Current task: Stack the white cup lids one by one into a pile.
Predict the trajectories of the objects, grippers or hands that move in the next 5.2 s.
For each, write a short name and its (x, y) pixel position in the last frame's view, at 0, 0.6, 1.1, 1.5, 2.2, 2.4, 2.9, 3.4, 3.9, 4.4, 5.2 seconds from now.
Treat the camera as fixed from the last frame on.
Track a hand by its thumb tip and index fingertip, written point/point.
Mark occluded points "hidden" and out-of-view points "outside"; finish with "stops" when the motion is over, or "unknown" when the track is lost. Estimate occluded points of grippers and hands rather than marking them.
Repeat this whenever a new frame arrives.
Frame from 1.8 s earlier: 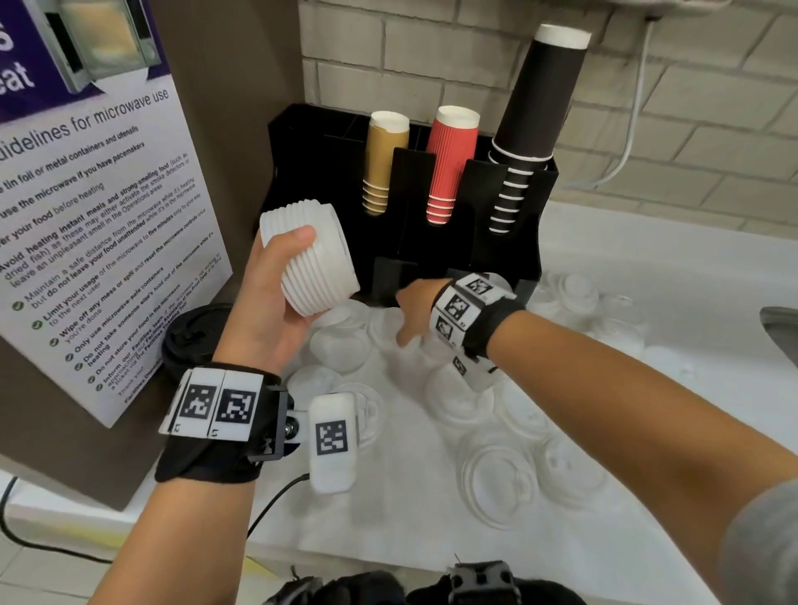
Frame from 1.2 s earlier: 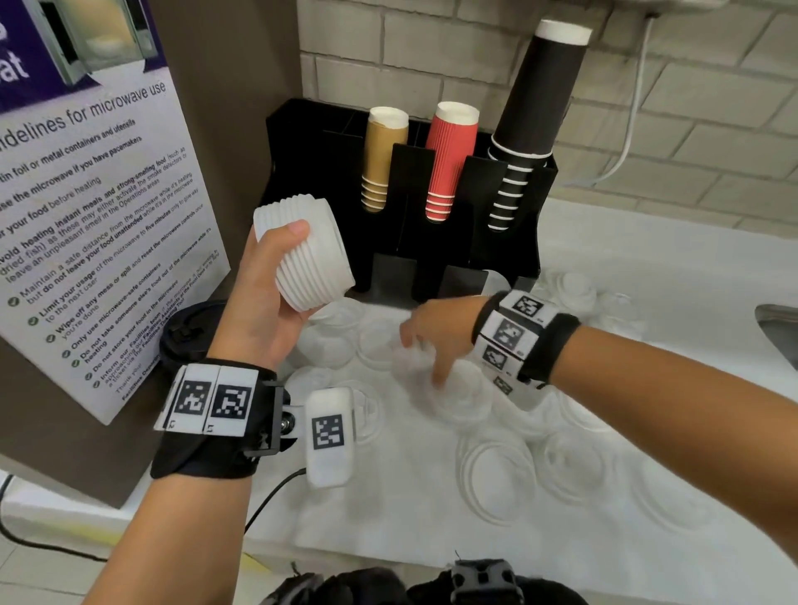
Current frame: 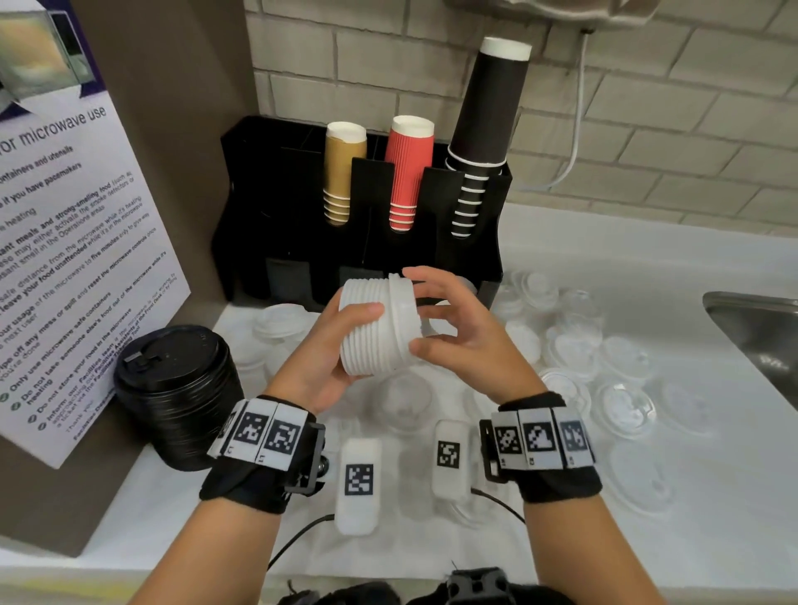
stack of white cup lids: (373, 326) (349, 318) (335, 314) (352, 319) (394, 349) (398, 347) (358, 326) (357, 310) (360, 313) (390, 325) (380, 310)
white cup lid: (403, 319) (373, 311) (356, 303) (375, 311) hidden hidden hidden hidden hidden hidden hidden
white cup lid: (404, 400) (404, 400) (397, 403) (416, 326) (426, 353) (428, 350) (364, 311) (362, 294) (365, 294) (391, 306) hidden
white cup lid: (474, 501) (474, 501) (474, 501) (474, 501) (474, 497) (474, 496) (474, 493) (440, 419) (462, 442) (438, 315) (389, 293)
left hand: (379, 307)/(385, 287) (347, 295)/(358, 280) (327, 293)/(339, 277) (340, 297)/(358, 284) (393, 330)/(409, 312) (390, 323)/(414, 311) (319, 306)/(364, 297) (317, 288)/(363, 284) (324, 291)/(370, 292) (372, 297)/(405, 296) (350, 285)/(389, 286)
right hand: (410, 343)/(407, 275) (387, 312)/(388, 254) (419, 434)/(383, 375) (419, 357)/(412, 288) (424, 376)/(429, 301) (423, 366)/(429, 301) (481, 515)/(426, 437) (461, 466)/(417, 368) (473, 475)/(432, 406) (421, 330)/(428, 265) (458, 264)/(457, 241)

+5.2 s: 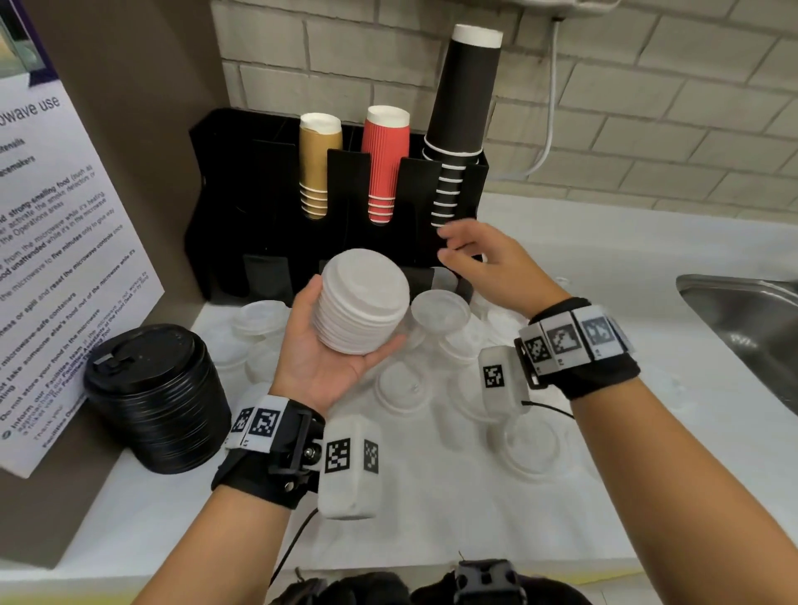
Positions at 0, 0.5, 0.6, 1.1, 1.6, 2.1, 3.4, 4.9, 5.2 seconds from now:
stack of white cup lids: (360, 302) (326, 293) (324, 292) (327, 292) (364, 310) (372, 314) (322, 300) (329, 297) (339, 296)
white cup lid: (365, 282) (331, 270) (330, 270) (331, 270) (369, 286) hidden hidden hidden hidden
small white cup lid: (440, 311) (402, 300) (401, 329) (401, 329) hidden hidden hidden hidden hidden
white cup lid: (466, 339) (466, 339) (466, 339) (449, 322) (426, 277) (385, 291) (323, 277) (327, 274) (336, 272)
white cup lid: hidden hidden hidden hidden hidden hidden (428, 347) (424, 356) (415, 357)
left hand: (328, 277)/(369, 277) (290, 272)/(333, 271) (288, 272)/(331, 270) (281, 270)/(332, 271) (343, 285)/(381, 285) (345, 290)/(367, 284) (279, 282)/(327, 280) (293, 272)/(332, 278) (312, 284)/(345, 281)
right hand: (437, 253)/(436, 230) (396, 330)/(399, 265) (398, 320)/(410, 273) (451, 362)/(440, 302) (402, 310)/(428, 228) (372, 326)/(397, 244) (456, 355)/(434, 308) (423, 356)/(404, 315) (429, 383)/(398, 339)

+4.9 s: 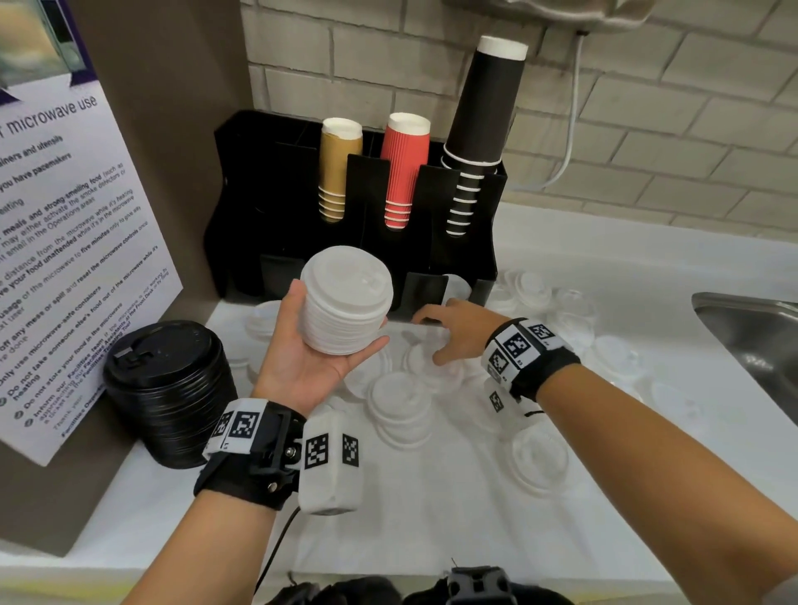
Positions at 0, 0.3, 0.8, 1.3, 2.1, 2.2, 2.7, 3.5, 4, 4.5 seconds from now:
stack of white cup lids: (344, 301) (355, 301) (364, 306) (362, 310) (401, 323) (401, 324) (405, 318) (403, 299) (395, 294) (388, 292)
white cup lid: (347, 279) (356, 277) (365, 280) (364, 284) hidden hidden hidden hidden hidden hidden
white cup lid: (434, 363) (425, 364) (421, 354) (420, 330) (420, 297) (418, 299) (410, 295) (405, 266) (396, 259) (387, 256)
white cup lid: (480, 404) hidden hidden hidden hidden hidden hidden (473, 394) (433, 388) (434, 360)
left hand: (311, 275)/(347, 282) (331, 288)/(360, 285) (336, 292)/(368, 286) (337, 297)/(365, 290) (375, 303)/(399, 300) (377, 304)/(400, 299) (379, 301)/(407, 302) (372, 279)/(401, 277) (377, 292)/(389, 275) (369, 294)/(376, 268)
right hand: (433, 363)/(416, 321) (438, 391)/(408, 345) (426, 380)/(407, 332) (412, 343)/(406, 307) (405, 322)/(408, 276) (405, 323)/(403, 281) (461, 270)/(457, 252) (479, 418)/(453, 373) (448, 428)/(421, 364) (441, 386)/(413, 336)

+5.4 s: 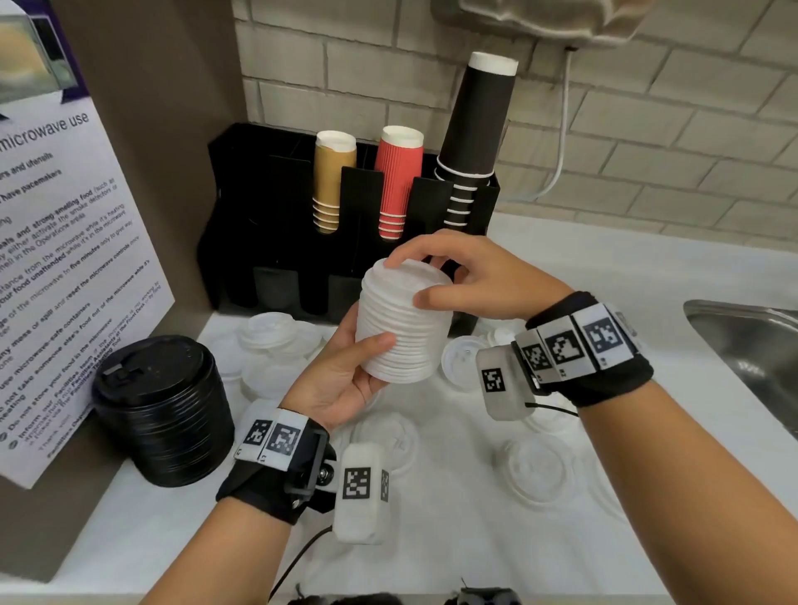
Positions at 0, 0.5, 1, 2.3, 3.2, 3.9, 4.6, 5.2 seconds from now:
stack of white cup lids: (401, 324) (390, 319) (386, 311) (398, 320) (420, 328) (397, 309) (402, 316) (438, 328)
white cup lid: (409, 282) (393, 283) (390, 276) (402, 285) hidden hidden hidden hidden
white cup lid: (537, 469) (537, 469) (523, 461) (495, 392) (437, 296) (404, 278) (411, 285) (451, 299)
white cup lid: hidden hidden hidden hidden hidden hidden (547, 402) (554, 419)
left hand: (393, 340)/(393, 291) (377, 345)/(376, 290) (378, 330)/(374, 281) (384, 328)/(382, 290) (411, 331)/(412, 291) (381, 322)/(384, 280) (387, 324)/(388, 285) (424, 335)/(421, 294)
right hand: (412, 293)/(390, 260) (501, 295)/(500, 271) (501, 489)/(512, 432) (481, 425)/(506, 338) (434, 310)/(427, 272) (509, 413)/(517, 356) (576, 344)/(553, 341) (542, 449)/(546, 413)

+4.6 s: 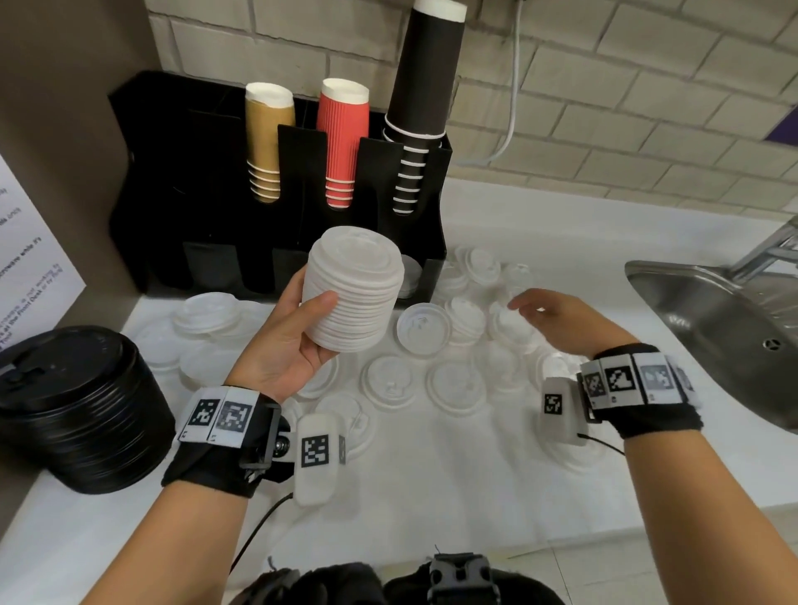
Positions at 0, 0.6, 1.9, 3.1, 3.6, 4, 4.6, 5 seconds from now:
stack of white cup lids: (352, 289) (390, 300) (415, 327) (406, 308) (413, 310) (418, 318) (421, 309) (400, 300)
white cup lid: (357, 256) (396, 267) hidden hidden hidden hidden hidden hidden
white cup lid: (503, 367) (509, 382) (436, 289) (417, 273) (422, 276) hidden hidden hidden
white cup lid: (572, 448) (572, 448) (572, 448) (552, 429) (500, 297) (447, 279) (440, 276) (415, 265)
left hand: (333, 299)/(336, 257) (375, 309)/(372, 265) (406, 336)/(406, 283) (389, 322)/(389, 273) (393, 317)/(394, 273) (402, 323)/(399, 278) (405, 319)/(401, 274) (383, 307)/(382, 268)
right hand: (528, 309)/(507, 307) (498, 412)/(501, 377) (439, 300)/(414, 252) (560, 471)/(522, 398) (492, 318)/(491, 254) (442, 294)/(426, 241) (478, 261)/(460, 213) (541, 395)/(550, 347)

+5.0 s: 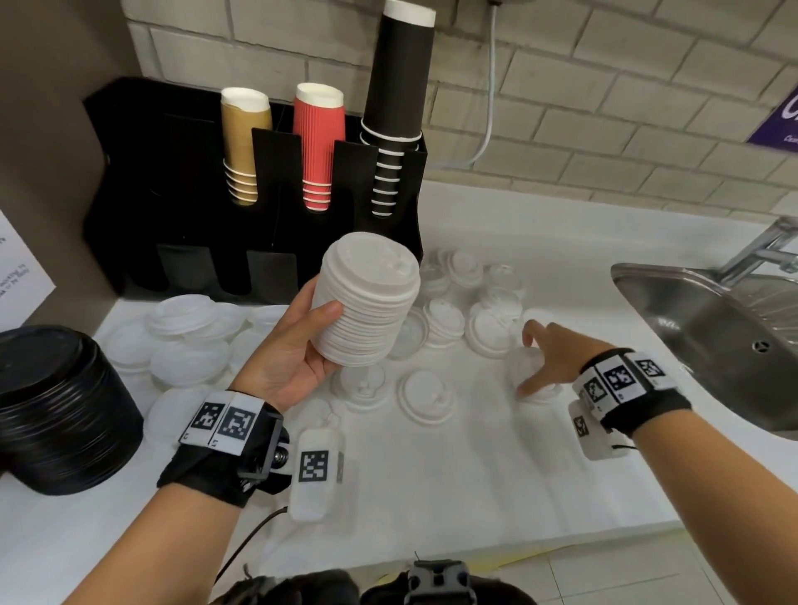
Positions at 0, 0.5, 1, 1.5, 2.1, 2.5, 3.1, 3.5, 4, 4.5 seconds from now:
stack of white cup lids: (364, 299) (361, 301) (362, 299) (382, 282) (387, 308) (391, 303) (358, 289) (342, 278) (334, 278) (335, 269)
white cup lid: (372, 263) (371, 266) (374, 264) (402, 255) hidden hidden hidden hidden hidden hidden
small white cup lid: (534, 373) (473, 378) (473, 378) (473, 378) (473, 378) (473, 378) (473, 378) (473, 378) hidden hidden
white cup lid: hidden (533, 372) (527, 366) (456, 250) (416, 269) (408, 268) (367, 252) (348, 239) (338, 239) (339, 230)
white cup lid: (493, 329) (493, 329) (493, 329) (493, 329) hidden hidden (479, 320) (499, 311) hidden hidden
small white cup lid: (443, 321) (443, 321) (443, 321) (443, 321) (443, 321) (443, 321) (443, 321) (443, 321) (443, 321) (420, 331)
left hand: (341, 305)/(350, 268) (339, 308)/(346, 269) (337, 302)/(344, 266) (369, 285)/(361, 251) (380, 316)/(369, 271) (377, 311)/(370, 272) (340, 298)/(337, 261) (318, 283)/(323, 251) (305, 282)/(319, 251) (311, 273)/(317, 244)
right hand: (518, 396)/(528, 348) (527, 367)/(520, 327) (527, 380)/(515, 330) (450, 264)/(470, 211) (414, 282)/(405, 258) (396, 290)/(410, 268) (465, 341)/(478, 302) (487, 330)/(494, 306) (443, 340)/(444, 293) (422, 361)/(408, 316)

